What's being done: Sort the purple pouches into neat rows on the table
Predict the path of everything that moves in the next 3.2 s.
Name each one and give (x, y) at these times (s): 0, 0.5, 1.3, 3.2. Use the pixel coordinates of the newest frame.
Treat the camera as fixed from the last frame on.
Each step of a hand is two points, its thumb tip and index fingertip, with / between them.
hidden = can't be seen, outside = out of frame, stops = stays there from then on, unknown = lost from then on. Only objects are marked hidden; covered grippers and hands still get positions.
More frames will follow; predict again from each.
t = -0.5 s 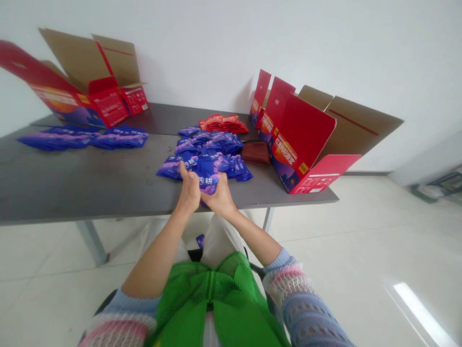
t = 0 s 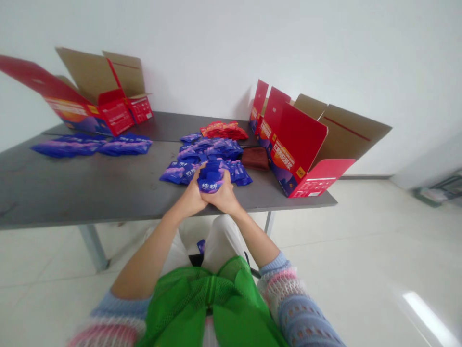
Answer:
stack of purple pouches: (211, 178) (208, 184) (25, 181) (40, 177)
left hand: (220, 198)/(210, 164) (215, 195)/(204, 174) (58, 163)/(29, 174) (56, 172)/(57, 165)
right hand: (200, 196)/(215, 173) (219, 184)/(216, 180) (223, 190)/(220, 187) (225, 191)/(231, 182)

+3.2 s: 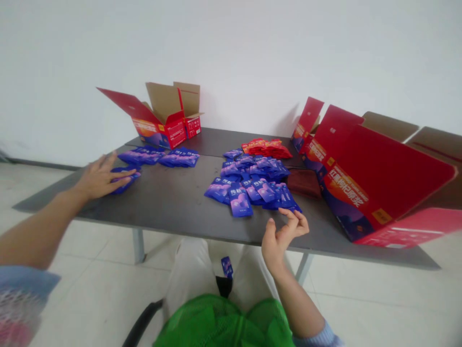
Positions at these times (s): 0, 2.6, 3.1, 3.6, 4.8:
stack of purple pouches: (119, 179) (135, 185) stops
left hand: (129, 176)/(131, 170) (192, 167)/(173, 153) unknown
right hand: (271, 220)/(279, 211) (266, 200)/(269, 190) (253, 185)/(253, 191) (254, 176)/(256, 181) (262, 163)/(263, 167)

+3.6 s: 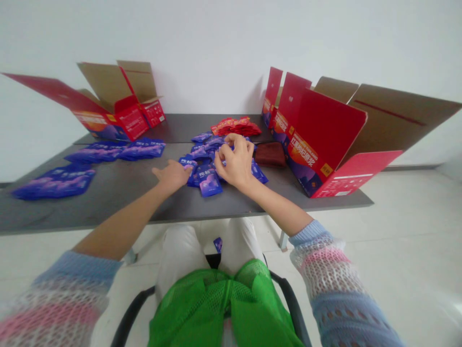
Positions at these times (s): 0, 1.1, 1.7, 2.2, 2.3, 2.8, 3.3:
stack of purple pouches: hidden (229, 150) (230, 144) (224, 151) (223, 152) (226, 157) (223, 157)
left hand: (190, 167)/(177, 165) (180, 158)/(171, 165) unknown
right hand: (215, 152)/(219, 157) (226, 139)/(229, 144) (230, 133)/(229, 142) (225, 135)/(222, 149) (226, 136)/(222, 148) (225, 144)/(227, 149) (219, 147)/(222, 153)

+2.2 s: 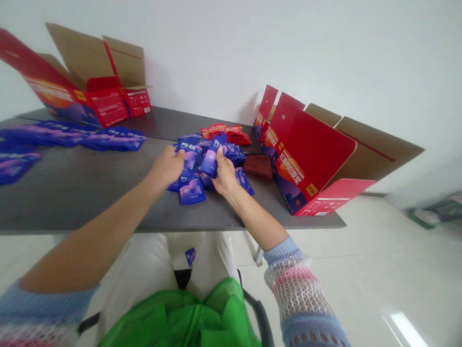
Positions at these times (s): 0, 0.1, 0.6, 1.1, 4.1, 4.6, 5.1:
stack of purple pouches: (213, 157) (212, 158) (215, 164) (212, 164) (220, 167) (215, 167) (215, 163)
left hand: (182, 151)/(182, 157) (196, 151)/(199, 155) (197, 154)/(186, 158) (202, 190)/(181, 177) (213, 160)/(210, 169) (193, 147)/(179, 152) unknown
right hand: (217, 141)/(211, 155) (217, 142)/(212, 154) (215, 150)/(217, 156) (209, 152)/(211, 159) (214, 154)/(216, 154) (210, 158)/(218, 155) (211, 155)/(219, 153)

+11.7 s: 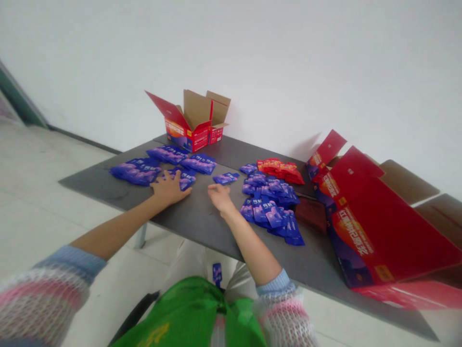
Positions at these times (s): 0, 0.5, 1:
left hand: (191, 187)/(177, 171) (186, 189)/(174, 168) (212, 163)/(214, 159)
right hand: (210, 191)/(207, 188) (214, 196)/(217, 188) (214, 195)/(219, 186)

